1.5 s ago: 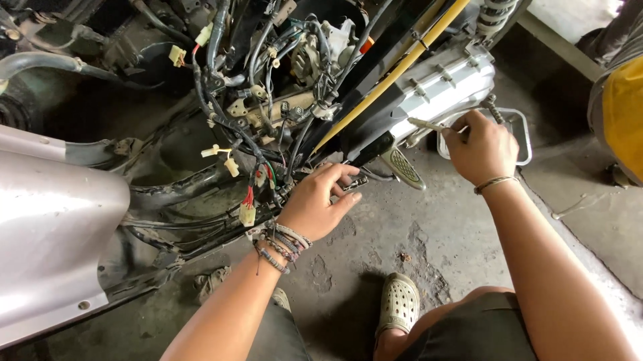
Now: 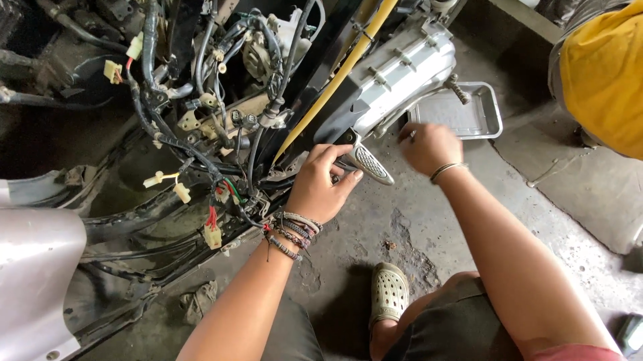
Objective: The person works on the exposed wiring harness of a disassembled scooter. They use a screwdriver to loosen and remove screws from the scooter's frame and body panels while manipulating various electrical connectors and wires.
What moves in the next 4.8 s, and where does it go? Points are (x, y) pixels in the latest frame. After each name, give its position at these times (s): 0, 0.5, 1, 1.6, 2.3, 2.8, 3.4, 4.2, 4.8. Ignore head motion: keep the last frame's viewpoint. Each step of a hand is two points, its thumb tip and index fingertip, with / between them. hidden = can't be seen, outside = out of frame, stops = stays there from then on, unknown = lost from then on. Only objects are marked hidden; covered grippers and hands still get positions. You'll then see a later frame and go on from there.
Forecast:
small toothbrush-like cleaning brush: (410, 138) (424, 124) (403, 143) (406, 148) (430, 121) (434, 115) (384, 140) (391, 117) (369, 88)
left hand: (359, 174)/(350, 150) (360, 182)/(353, 154) (359, 181)/(353, 155) (360, 189)/(354, 163) (363, 191)/(357, 164) (360, 191)/(355, 165) (359, 194)/(355, 167) (358, 193)/(352, 163) (359, 200)/(353, 171)
right hand: (407, 142)/(398, 141) (431, 137)/(431, 133) (407, 157)/(402, 142) (413, 149)/(405, 140) (429, 136)/(431, 116) (436, 131)/(439, 111) (396, 173)/(386, 135) (406, 129)/(412, 127) (376, 100)/(380, 94)

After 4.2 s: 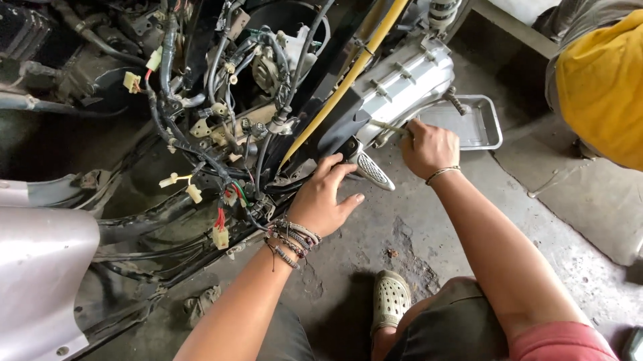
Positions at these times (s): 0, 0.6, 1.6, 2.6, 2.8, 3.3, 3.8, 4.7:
small toothbrush-like cleaning brush: (392, 127) (371, 100) (425, 66) (409, 133) (396, 207) (466, 244) (498, 255) (361, 233)
left hand: (359, 198)/(354, 169) (360, 204)/(355, 177) (363, 180)/(357, 161) (361, 186)/(354, 160) (376, 184)/(372, 157) (444, 247)/(452, 221) (450, 242)/(450, 220) (317, 238)/(317, 214)
right hand: (406, 139)/(412, 137) (377, 111)/(381, 106) (420, 73)/(416, 68) (408, 135)/(411, 131) (402, 203)/(404, 199) (478, 242)/(480, 247) (506, 264)/(510, 253) (380, 240)/(376, 232)

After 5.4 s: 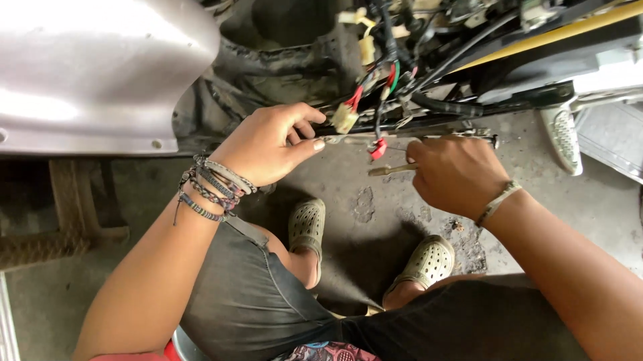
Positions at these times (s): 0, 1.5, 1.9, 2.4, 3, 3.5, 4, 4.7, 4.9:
small toothbrush-like cleaning brush: (396, 168) hidden hidden hidden (258, 131) (260, 112) (266, 127) (260, 126) (266, 135)
left hand: (321, 144)/(322, 122) (195, 194)/(191, 180) (196, 201)/(185, 177) (209, 144)/(202, 129) (220, 143)/(220, 154) (227, 135)/(229, 138) (224, 133)/(228, 126) (216, 133)/(228, 121) (206, 132)/(221, 121)
right hand: (426, 164)/(424, 164) (288, 92)/(281, 84) (298, 119)/(290, 109) (276, 152)/(270, 139) (272, 129)/(269, 126) (271, 118)/(267, 110) (268, 132)/(267, 127) (274, 141)/(267, 122) (275, 145)/(270, 135)

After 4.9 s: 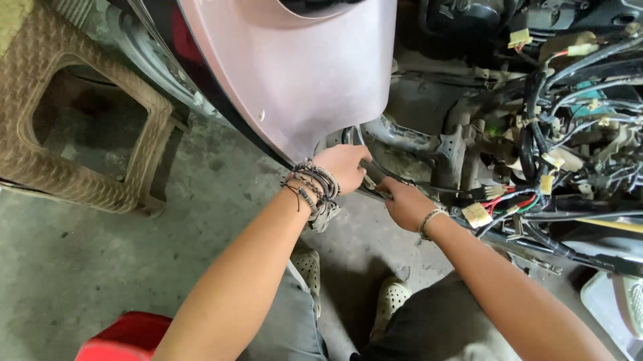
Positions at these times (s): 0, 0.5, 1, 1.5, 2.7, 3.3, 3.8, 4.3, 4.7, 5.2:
small toothbrush-like cleaning brush: (379, 190) (374, 188) (382, 185) (376, 183) (358, 150) (356, 159) (365, 170) (371, 169) (375, 175) (369, 171)
left hand: (363, 172)/(368, 166) (357, 168)/(359, 165) (353, 169)/(355, 161) (354, 158)/(362, 152) (340, 154)/(351, 148) (347, 158)/(358, 152) (344, 155)/(354, 150) (349, 164)/(356, 158) (348, 174)/(351, 163) (350, 175)/(349, 163)
right hand: (387, 203)/(380, 191) (384, 203)/(379, 191) (393, 195)/(380, 182) (388, 198)/(376, 186) (369, 160)/(360, 149) (372, 166)/(361, 155) (369, 177)/(370, 176) (384, 178)/(371, 171) (387, 191)/(378, 181) (380, 186)/(374, 179)

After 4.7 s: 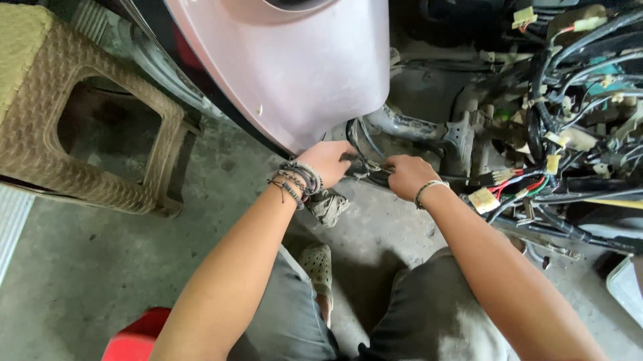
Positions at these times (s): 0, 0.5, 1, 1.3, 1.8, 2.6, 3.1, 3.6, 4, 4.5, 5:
small toothbrush-like cleaning brush: (380, 166) (374, 163) (372, 168) (381, 172) (372, 163) (371, 163) (375, 166) (376, 166) (380, 168) (401, 177) (405, 180)
left hand: (350, 165)/(353, 155) (351, 166)/(351, 155) (353, 168)/(353, 155) (354, 170)/(353, 158) (346, 172)/(344, 160) (358, 178)/(355, 168) (361, 179)/(357, 167) (354, 174)/(358, 166) (350, 162)/(357, 156) (354, 166)/(358, 158) (348, 171)/(349, 162)
right hand: (391, 182)/(383, 173) (385, 177)/(379, 171) (384, 177)/(375, 169) (392, 182)/(389, 176) (386, 176)/(377, 167) (386, 174)/(377, 169) (388, 176)/(378, 170) (382, 174)/(374, 166) (388, 176)/(383, 166) (412, 179)/(414, 185) (421, 179)/(427, 193)

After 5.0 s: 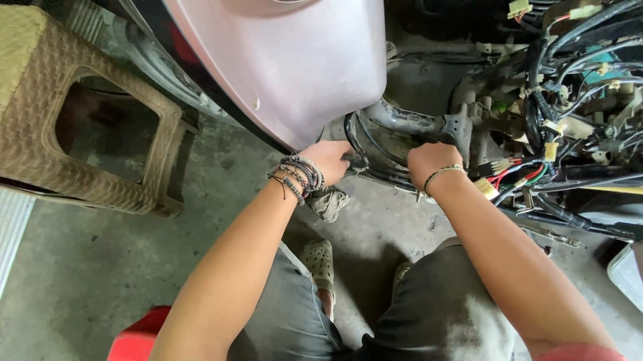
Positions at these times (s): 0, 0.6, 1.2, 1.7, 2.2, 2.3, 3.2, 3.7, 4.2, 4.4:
small toothbrush-like cleaning brush: (405, 169) (396, 172) (392, 168) (399, 168) (393, 168) (398, 130) (385, 169) (397, 169) (394, 173) (403, 155)
left hand: (348, 161)/(348, 153) (358, 170)/(356, 160) stops
right hand: (421, 169)/(428, 182) (415, 163)/(420, 176) (410, 162)/(409, 164) (414, 164)/(420, 175) (413, 162)/(413, 170) (418, 148)/(414, 149) (401, 167)/(406, 174) (414, 163)/(419, 173) (411, 168)/(417, 177) (431, 142)/(434, 151)

